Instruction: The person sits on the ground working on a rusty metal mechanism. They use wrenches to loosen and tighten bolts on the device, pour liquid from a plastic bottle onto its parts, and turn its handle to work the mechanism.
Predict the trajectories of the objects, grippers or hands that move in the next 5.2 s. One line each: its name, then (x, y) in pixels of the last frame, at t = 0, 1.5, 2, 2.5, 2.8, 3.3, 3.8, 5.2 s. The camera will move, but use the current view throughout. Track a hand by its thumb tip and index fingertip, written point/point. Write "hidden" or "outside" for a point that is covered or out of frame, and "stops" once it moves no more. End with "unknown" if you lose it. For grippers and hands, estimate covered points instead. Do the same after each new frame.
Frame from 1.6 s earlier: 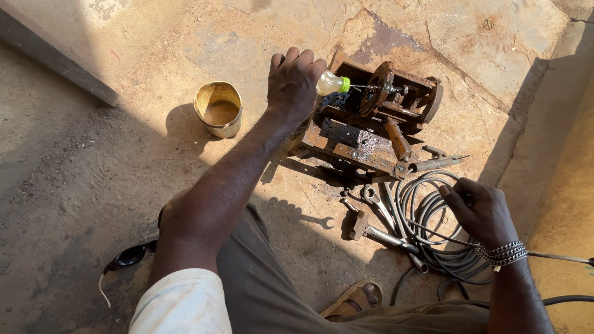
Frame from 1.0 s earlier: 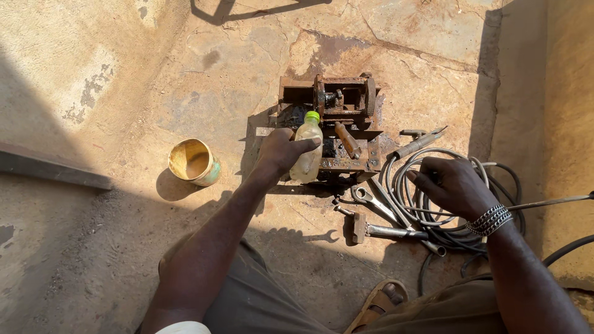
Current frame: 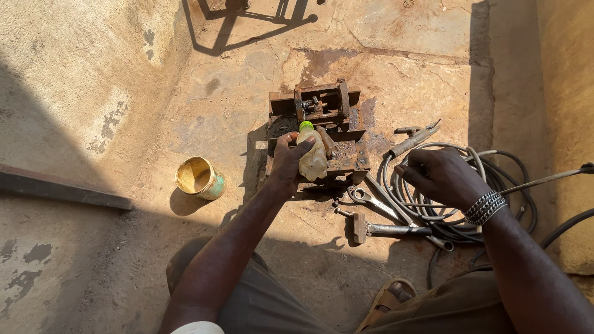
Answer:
clear plastic bottle with green cap: (311, 153) (223, 179) (203, 227) stops
open-ended steel wrench: hidden hidden hidden hidden hidden (336, 66) (323, 76) (311, 93)
left hand: (311, 138)/(300, 134) (241, 186)/(227, 170) (205, 221)/(195, 212) (257, 170)/(248, 162) (340, 129)/(344, 139) (350, 132)/(342, 133) (353, 143)/(345, 143) (330, 149)/(339, 149)
right hand: (397, 171)/(420, 179) (364, 164)/(386, 168) (356, 158)/(376, 163) (360, 140)/(381, 158) (389, 113)/(400, 137) outside/(353, 24) outside/(328, 35) (326, 66)/(329, 81)

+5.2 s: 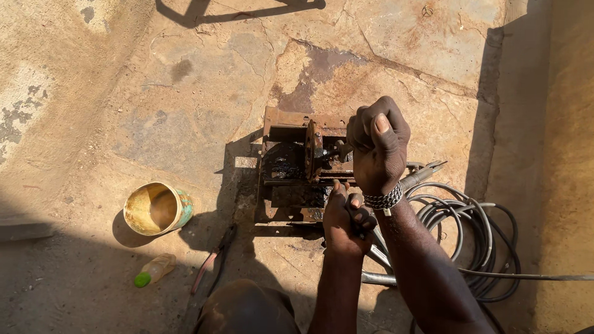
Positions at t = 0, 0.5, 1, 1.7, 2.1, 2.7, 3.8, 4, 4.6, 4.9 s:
open-ended steel wrench: (347, 148) (347, 165) (378, 139) (355, 120) (356, 128) (349, 171) (359, 115) (359, 115) (358, 119) (377, 98)
left hand: (333, 187)/(345, 190) (337, 177)/(359, 172) (362, 166)/(361, 169) (349, 161)/(359, 169) (337, 163)/(356, 175) (352, 165)/(362, 166) (365, 178)/(357, 178) stops
right hand: (380, 123)/(371, 135) (369, 221)/(364, 220) (455, 74)/(429, 99) (375, 39)/(369, 65) (378, 61)/(373, 82) (377, 201)/(367, 201) (378, 35)/(375, 57) (377, 37)/(371, 57) (381, 38)/(373, 56) (420, 11)/(409, 29)

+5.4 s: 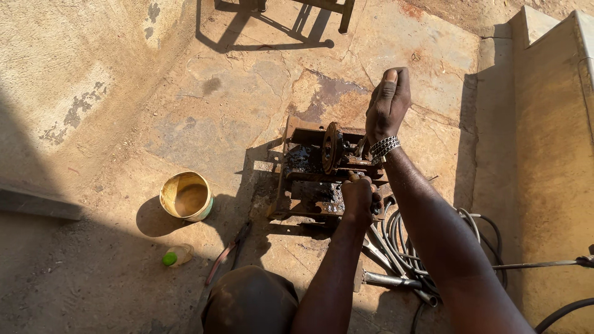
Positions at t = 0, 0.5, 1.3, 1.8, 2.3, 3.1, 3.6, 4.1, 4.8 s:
open-ended steel wrench: (365, 142) (361, 142) (372, 143) (388, 154) (371, 123) (377, 124) (378, 121) (367, 129) (376, 126)
left hand: (369, 181)/(366, 180) (358, 167)/(365, 176) (343, 174)/(361, 185) (346, 167)/(360, 179) (369, 181)/(365, 184) (369, 185)/(364, 187) stops
right hand: (399, 69)/(387, 81) (389, 68)/(380, 85) (406, 101)/(396, 125) (458, 136)/(433, 157) (394, 64)/(393, 78) (402, 63)/(400, 76) (405, 61)/(404, 75) (394, 66)/(390, 82) (405, 61)/(402, 78)

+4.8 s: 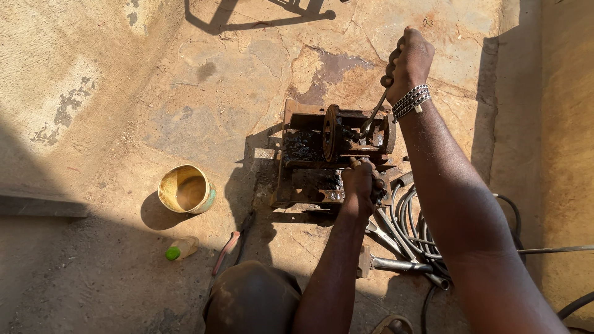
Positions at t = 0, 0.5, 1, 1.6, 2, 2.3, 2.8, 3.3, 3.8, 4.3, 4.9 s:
open-ended steel wrench: (380, 105) (374, 109) (366, 114) (370, 112) (375, 117) (378, 126) (381, 133) (376, 102) (371, 108) (373, 116) (374, 128)
left hand: (371, 168)/(369, 172) (372, 168)/(369, 170) (364, 163)/(362, 167) (356, 163)/(361, 172) (364, 168)/(367, 180) (365, 173)/(369, 181) (381, 172)/(371, 172) (380, 179)/(369, 174) (384, 178)/(372, 171) (385, 182)/(372, 172) (380, 171)/(375, 170)
right hand: (411, 29)/(407, 49) (403, 33)/(399, 52) (401, 39)/(390, 58) (407, 48)/(399, 65) (417, 55)/(405, 72) (431, 78)/(413, 99) (446, 112)/(425, 128) (412, 33)/(405, 49) (393, 45)/(390, 56) (406, 50)/(401, 63) (414, 110)/(404, 116)

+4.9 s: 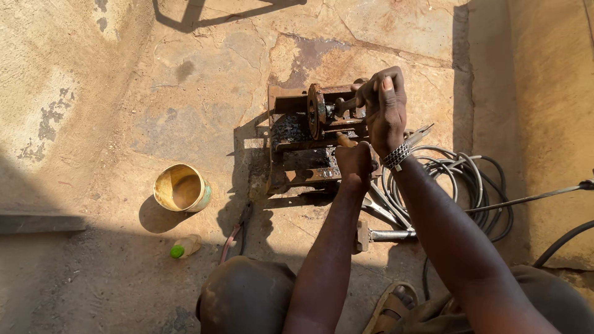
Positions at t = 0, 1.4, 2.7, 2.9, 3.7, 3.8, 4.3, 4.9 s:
open-ended steel wrench: (354, 103) (354, 101) (377, 83) (356, 71) (348, 75) (347, 78) (352, 91) (354, 97)
left hand: (366, 146)/(361, 146) (340, 139)/(350, 144) (353, 144)/(351, 149) (358, 142)/(357, 148) (331, 138)/(348, 147) (331, 142)/(346, 150) (332, 150)/(349, 160) (336, 153)/(353, 163)
right hand: (389, 80)/(380, 87) (382, 76)/(376, 94) (437, 20)/(416, 46) outside/(378, 16) (358, 4)/(364, 28) (358, 4)/(363, 34) (378, 26)/(364, 56) (392, 106)/(380, 120)

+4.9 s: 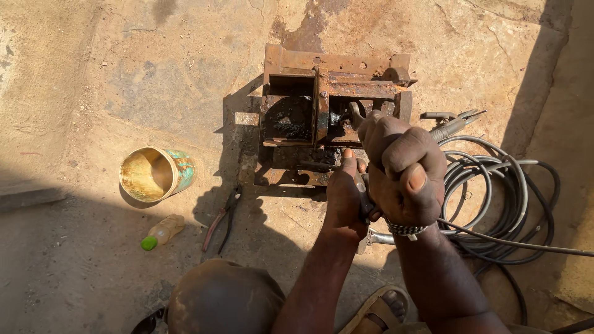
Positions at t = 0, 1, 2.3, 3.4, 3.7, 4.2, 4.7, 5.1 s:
clear plastic bottle with green cap: (163, 231) (163, 231) (282, 129) (270, 131) (225, 140) (223, 134) (233, 140) (242, 134)
open-ended steel wrench: (358, 121) (441, 137) (556, 66) (380, 99) (442, 37) (479, 126) (371, 91) (376, 94)
left hand: (342, 149)/(362, 166) (184, 204)/(123, 185) (285, 118)/(260, 77) (253, 129)/(248, 109) (239, 147)/(219, 110) (241, 142)/(217, 104) (246, 151)/(231, 106) (259, 146)/(237, 104)
right hand: (417, 160)/(397, 160) (530, 77)/(500, 117) (530, 124)/(509, 105) (391, 119)/(391, 121) (442, 103)/(434, 94) (426, 107)/(420, 109) (414, 106)/(412, 100) (418, 105)/(414, 108)

